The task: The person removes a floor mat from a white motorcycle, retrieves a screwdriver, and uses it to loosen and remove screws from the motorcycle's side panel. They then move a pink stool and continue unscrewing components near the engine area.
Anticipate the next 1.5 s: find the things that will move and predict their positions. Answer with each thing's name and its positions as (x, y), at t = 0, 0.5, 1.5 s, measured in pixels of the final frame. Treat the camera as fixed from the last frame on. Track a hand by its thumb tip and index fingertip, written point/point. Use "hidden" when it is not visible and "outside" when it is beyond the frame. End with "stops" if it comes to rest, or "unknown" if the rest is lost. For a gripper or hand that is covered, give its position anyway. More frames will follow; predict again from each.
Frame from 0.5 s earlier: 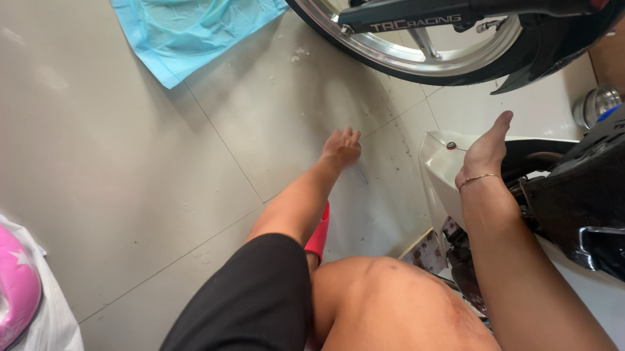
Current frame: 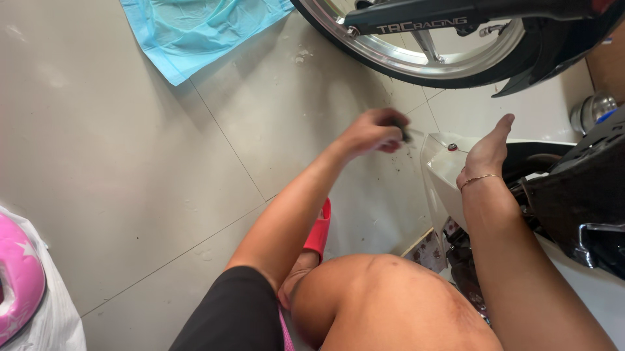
black-handled screwdriver: (401, 131) (409, 116) (440, 129)
left hand: (401, 133)/(410, 124) (402, 121)/(400, 115) (422, 121)/(440, 118)

